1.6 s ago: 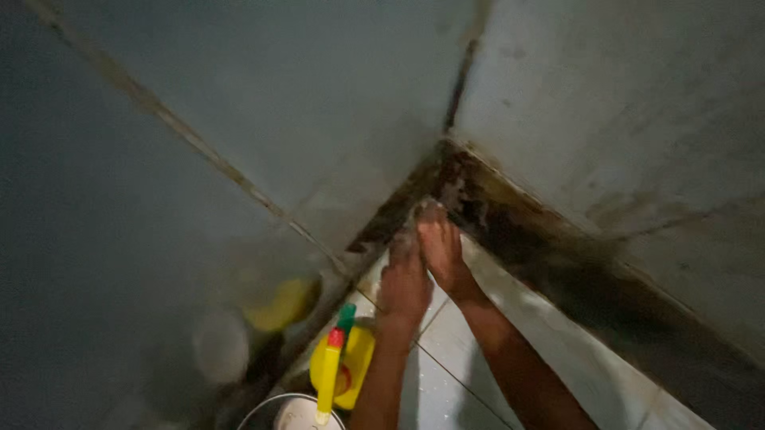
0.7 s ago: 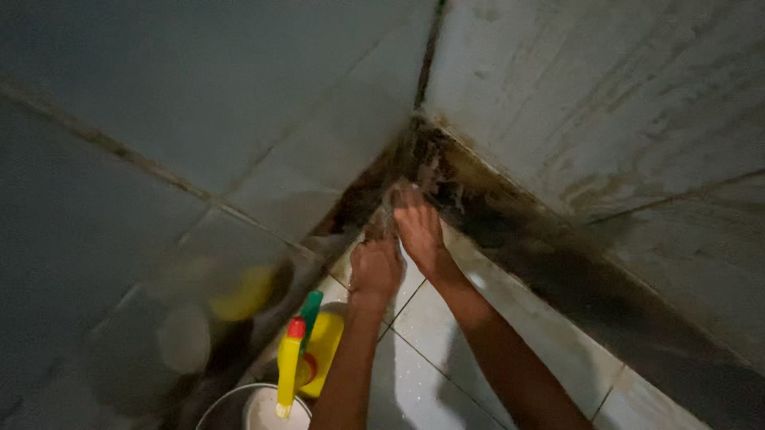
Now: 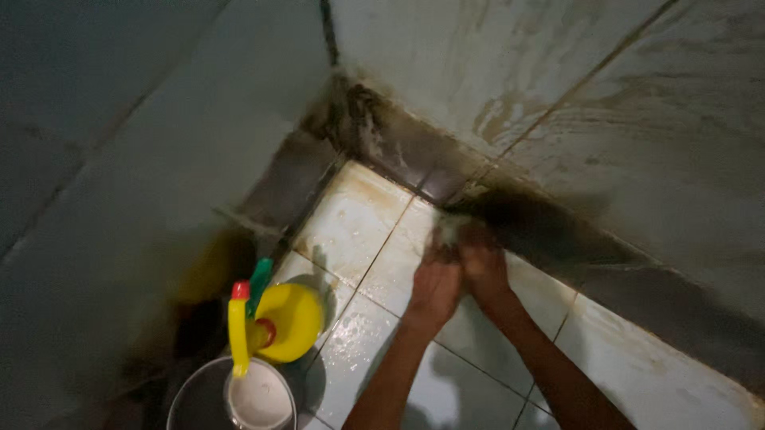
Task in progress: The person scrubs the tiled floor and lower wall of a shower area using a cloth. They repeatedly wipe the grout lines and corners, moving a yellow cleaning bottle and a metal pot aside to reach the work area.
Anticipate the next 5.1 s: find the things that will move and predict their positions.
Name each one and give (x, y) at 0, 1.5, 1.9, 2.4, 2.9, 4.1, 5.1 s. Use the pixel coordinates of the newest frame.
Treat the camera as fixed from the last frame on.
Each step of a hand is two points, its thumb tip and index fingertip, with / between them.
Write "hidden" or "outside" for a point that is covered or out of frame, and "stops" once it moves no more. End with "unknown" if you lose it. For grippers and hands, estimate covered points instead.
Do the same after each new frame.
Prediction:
pale green cloth: (452, 229) (427, 226) (488, 242) (501, 237) (518, 234) (609, 256) (520, 258)
left hand: (450, 269)/(452, 246) (432, 265)/(431, 243) (484, 280)/(484, 275) (505, 282)/(503, 269) (520, 266)/(523, 252) (614, 276)/(615, 261) (527, 271)/(519, 268)
right hand: (457, 246)/(460, 229) (430, 244)/(436, 228) (491, 264)/(497, 258) (509, 259)/(511, 264) (524, 251)/(527, 242) (622, 276)/(623, 272) (531, 290)/(530, 271)

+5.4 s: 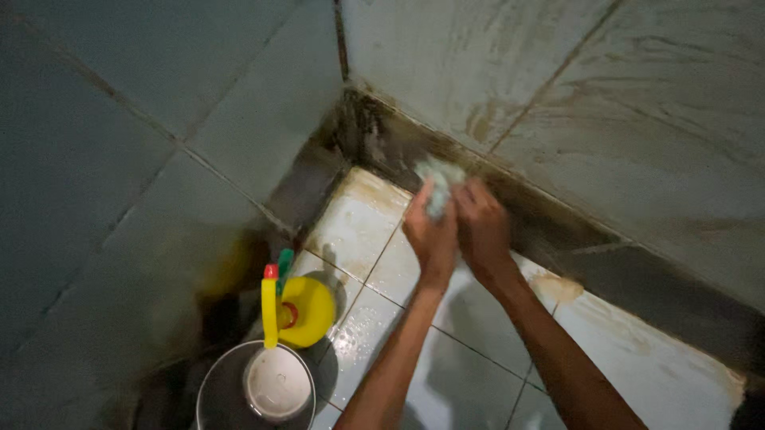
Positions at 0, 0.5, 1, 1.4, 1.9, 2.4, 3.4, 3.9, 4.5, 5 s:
pale green cloth: (439, 182) (401, 208) (314, 179) (337, 193) (309, 150) (421, 207) (476, 214) (581, 225) (699, 262) (699, 264)
left hand: (449, 196)/(443, 184) (413, 211)/(410, 213) (318, 190)/(304, 177) (342, 203)/(335, 190) (311, 167)/(303, 154) (424, 217)/(417, 210) (482, 228)/(482, 220) (574, 230)/(570, 242) (710, 270)/(696, 269) (694, 269)/(674, 262)
right hand: (457, 204)/(456, 191) (424, 234)/(419, 220) (327, 195)/(324, 177) (354, 211)/(350, 202) (318, 171)/(317, 161) (429, 227)/(429, 220) (485, 241)/(488, 234) (584, 243)/(582, 243) (711, 278)/(704, 276) (705, 284)/(704, 280)

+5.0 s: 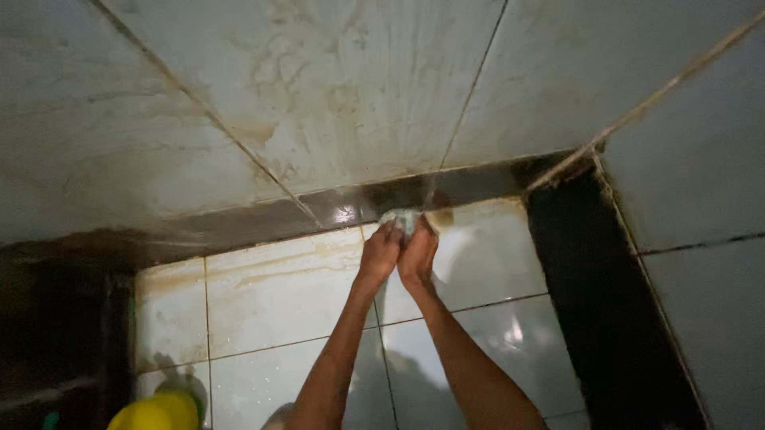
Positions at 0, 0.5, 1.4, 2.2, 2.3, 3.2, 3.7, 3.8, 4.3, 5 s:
pale green cloth: (402, 221) (399, 214) (476, 228) (473, 224) (467, 232) (406, 247) (383, 257) (383, 258) (474, 227) (490, 221)
left hand: (397, 228)/(394, 226) (393, 238)/(395, 225) (458, 235)/(472, 240) (428, 246)/(432, 239) (426, 254)/(430, 248) (367, 263)/(370, 249) (371, 260)/(375, 246) (368, 266)/(371, 252) (387, 257)/(388, 239) (423, 253)/(418, 234)
right hand: (410, 234)/(411, 231) (393, 232)/(404, 224) (469, 230)/(475, 220) (482, 230)/(472, 236) (489, 236)/(474, 251) (423, 240)/(432, 230) (392, 261)/(391, 260) (394, 263)/(392, 260) (497, 220)/(501, 216) (489, 228)/(501, 217)

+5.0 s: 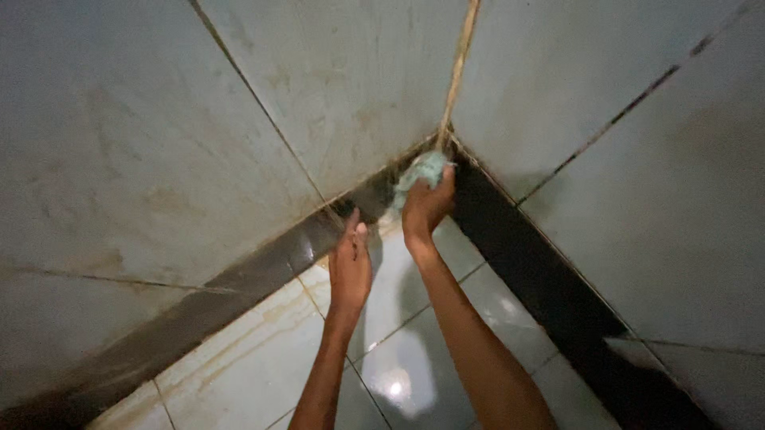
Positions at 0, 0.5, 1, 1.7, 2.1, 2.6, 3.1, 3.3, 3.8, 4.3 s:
pale green cloth: (423, 172) (419, 191) (418, 159) (418, 151) (421, 138) (425, 104) (382, 168) (424, 142) (443, 139) (411, 166)
left hand: (362, 221)/(355, 205) (363, 224)/(351, 208) (359, 210)/(349, 196) (358, 210)/(349, 194) (354, 209)/(343, 192) (349, 209)/(342, 190) (334, 206)/(340, 194) (333, 204)/(341, 191) (333, 205)/(333, 187) (334, 210)/(333, 190)
right hand: (424, 179)/(432, 165) (427, 187)/(429, 177) (420, 154)/(432, 142) (425, 156)/(438, 135) (433, 138)/(437, 116) (437, 107)/(456, 85) (387, 174)/(404, 150) (425, 146)/(439, 127) (449, 145)/(463, 134) (411, 173)/(420, 161)

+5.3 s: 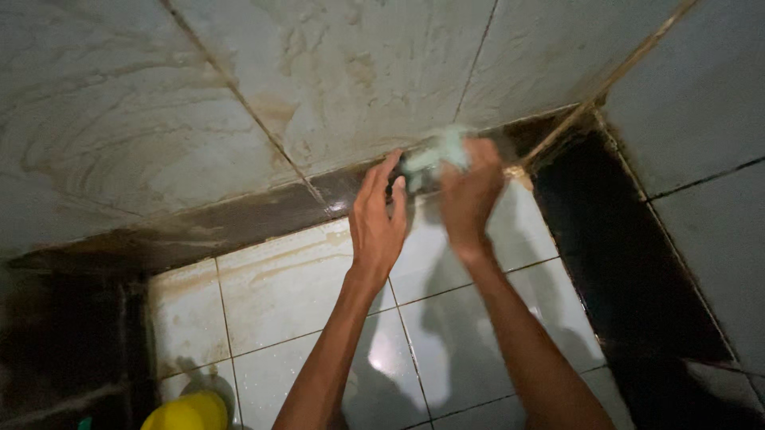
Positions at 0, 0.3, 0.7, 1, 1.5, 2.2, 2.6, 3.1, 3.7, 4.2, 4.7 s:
pale green cloth: (440, 154) (466, 145) (423, 159) (433, 154) (423, 153) (464, 154) (429, 167) (412, 189) (378, 201) (468, 188) (403, 207)
left hand: (400, 178)/(396, 149) (394, 177)/(392, 149) (398, 177)/(395, 149) (404, 176)/(401, 147) (399, 178)/(395, 151) (398, 190)/(397, 162) (401, 196)/(399, 165) (394, 201)/(389, 176) (370, 222)/(361, 206) (413, 239)/(419, 198) (374, 247)/(376, 218)
right hand: (450, 159)/(462, 138) (480, 144)/(492, 132) (437, 167)/(447, 147) (450, 156)/(464, 135) (427, 164)/(440, 148) (457, 162)/(470, 151) (430, 172)/(437, 158) (404, 194)/(425, 175) (373, 206)/(380, 193) (467, 185)/(476, 179) (400, 214)/(418, 200)

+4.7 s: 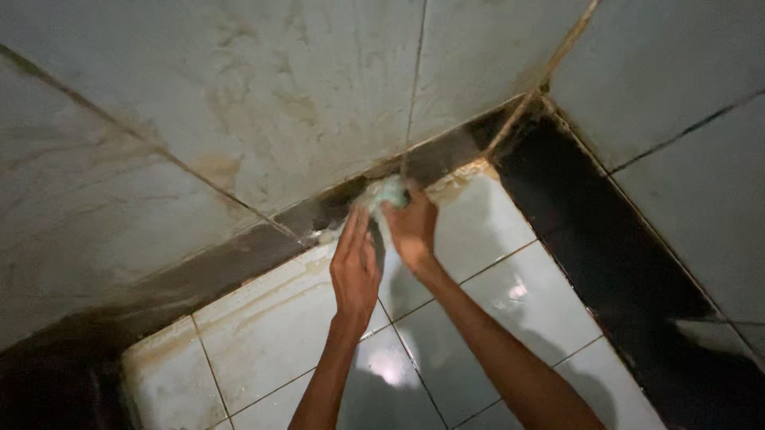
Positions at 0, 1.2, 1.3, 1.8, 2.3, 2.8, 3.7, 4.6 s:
pale green cloth: (386, 195) (362, 210) (372, 212) (412, 220) (486, 231) (450, 232) (455, 145) (474, 154)
left hand: (366, 238)/(363, 209) (348, 246)/(337, 220) (355, 241)/(344, 214) (415, 233)/(401, 209) (484, 243)/(473, 225) (436, 253)/(435, 234) (369, 250)/(354, 225) (395, 262)/(342, 221)
right hand: (385, 202)/(399, 185) (364, 208)/(371, 190) (379, 198)/(388, 185) (427, 226)/(428, 212) (510, 227)/(507, 222) (459, 249)/(458, 220) (451, 166)/(454, 141) (456, 184)/(457, 169)

